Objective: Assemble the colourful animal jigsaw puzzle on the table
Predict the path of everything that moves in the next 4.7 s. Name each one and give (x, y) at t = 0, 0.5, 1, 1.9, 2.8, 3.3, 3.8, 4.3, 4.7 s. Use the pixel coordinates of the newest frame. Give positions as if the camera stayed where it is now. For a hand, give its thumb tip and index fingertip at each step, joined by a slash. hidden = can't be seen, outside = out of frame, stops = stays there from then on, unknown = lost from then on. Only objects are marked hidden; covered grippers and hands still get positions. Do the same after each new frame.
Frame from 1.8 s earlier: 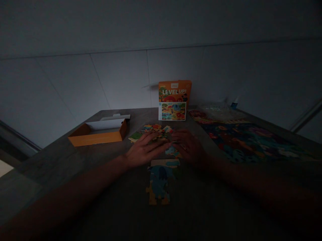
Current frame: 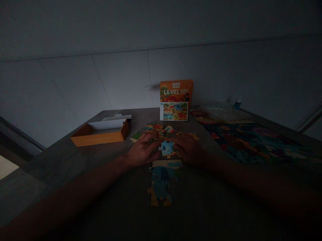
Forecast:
light blue elephant puzzle piece: (168, 148) (167, 150) (167, 143) (167, 161) (170, 172) (170, 174) stops
joined blue elephant puzzle section: (162, 179) (162, 179) (162, 182) hidden (157, 168) stops
left hand: (160, 151)/(164, 141) (160, 152)/(164, 142) (163, 205)/(180, 188) unknown
right hand: (175, 145)/(167, 140) (175, 145)/(166, 141) (176, 143)/(168, 139) (175, 155)/(166, 150) (176, 170)/(170, 165) stops

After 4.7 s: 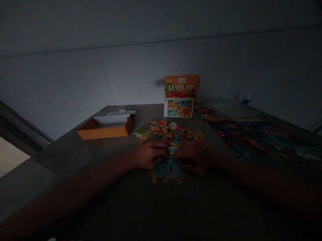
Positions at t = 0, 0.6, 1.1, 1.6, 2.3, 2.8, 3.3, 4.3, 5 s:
light blue elephant puzzle piece: (174, 171) (172, 171) (176, 172) (173, 173) (172, 174) (172, 173) (172, 173) (172, 173) (170, 175)
left hand: (159, 157)/(168, 161) (157, 170)/(168, 160) (159, 183)/(168, 161) (157, 184)/(169, 162) (157, 183)/(165, 170) (157, 183)/(166, 170) (157, 183)/(166, 169) (157, 183)/(167, 173) (161, 168)/(165, 170)
right hand: (181, 167)/(175, 162) (179, 165)/(173, 163) (182, 166)/(173, 162) (182, 168)/(176, 164) (180, 183)/(173, 168) (179, 182)/(173, 167) (180, 182)/(173, 167) (180, 181)/(174, 169) (168, 170)/(173, 170)

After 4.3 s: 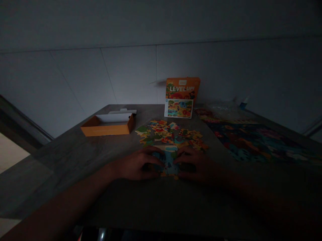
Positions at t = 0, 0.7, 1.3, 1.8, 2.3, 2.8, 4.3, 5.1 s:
left hand: (158, 177)/(167, 168) (161, 164)/(165, 165) (157, 160)/(164, 161) (154, 157)/(155, 161) (150, 151)/(149, 154) (148, 153)/(149, 152) (147, 144)/(144, 139) (147, 144)/(147, 136)
right hand: (179, 176)/(173, 165) (168, 165)/(172, 166) (169, 165)/(172, 166) (175, 164)/(183, 165) (177, 163)/(185, 165) stops

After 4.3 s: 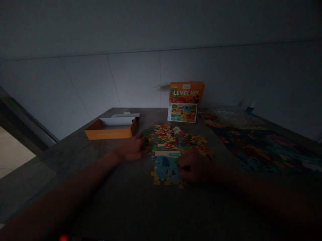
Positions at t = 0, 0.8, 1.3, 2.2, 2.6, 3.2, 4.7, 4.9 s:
left hand: (150, 149)/(147, 144) (150, 149)/(151, 141) (150, 146)/(154, 142) (164, 187)/(177, 165) (161, 187)/(177, 165) (160, 185)/(176, 166) (157, 152)/(162, 147) (155, 149)/(159, 143)
right hand: (180, 170)/(190, 172) (181, 169)/(191, 171) (181, 169)/(190, 172) (179, 168)/(188, 171) (179, 165)/(189, 170) (179, 165)/(188, 171) (179, 150)/(175, 141) (179, 149)/(174, 142)

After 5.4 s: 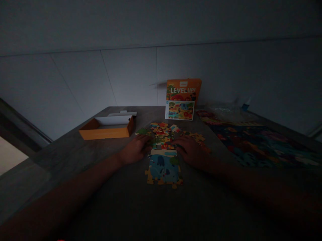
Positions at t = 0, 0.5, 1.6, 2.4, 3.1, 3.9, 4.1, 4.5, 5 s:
light blue elephant puzzle piece: (172, 175) (172, 175) (172, 175) (172, 175) (172, 175) (171, 174) (171, 178) (168, 196) (168, 199)
joined blue elephant puzzle section: (163, 165) (163, 165) (163, 165) (163, 165) (163, 165) (162, 164) (161, 168) (157, 183) (157, 184)
left hand: (150, 147)/(153, 140) (151, 147)/(155, 142) (148, 143)/(148, 137) (143, 138)/(141, 129) (149, 143)/(149, 136) (143, 137)/(146, 136) stops
right hand: (177, 147)/(171, 145) (174, 159)/(165, 158) (170, 165)/(167, 149) (170, 165)/(168, 150) (170, 165)/(168, 150) (171, 160)/(168, 150) (170, 165)/(167, 156) (168, 176)/(163, 167) (170, 176)/(161, 166)

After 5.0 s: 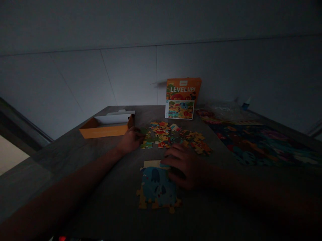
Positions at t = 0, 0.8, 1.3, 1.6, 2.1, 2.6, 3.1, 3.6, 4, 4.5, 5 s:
green tree puzzle piece: hidden hidden hidden (141, 135) (146, 132) (167, 153) (167, 151) (168, 154) (168, 155) (172, 162) (184, 172)
left hand: (143, 137)/(145, 137) (147, 136)/(142, 130) (146, 134)/(141, 132) (146, 135)/(140, 132) (146, 133)/(147, 132) (161, 157)/(165, 151) (160, 155)/(160, 149) (160, 156)/(162, 152) (159, 156)/(161, 153) (161, 169)/(163, 161) (159, 179)/(166, 173)
right hand: (169, 175)/(161, 165) (170, 188)/(156, 173) (168, 186)/(155, 172) (166, 185)/(154, 171) (168, 174)/(156, 156) (170, 157)/(161, 143) (173, 149)/(168, 144) (173, 149)/(170, 146) (173, 150)/(170, 148) (171, 155)/(180, 160) (181, 167)/(197, 170)

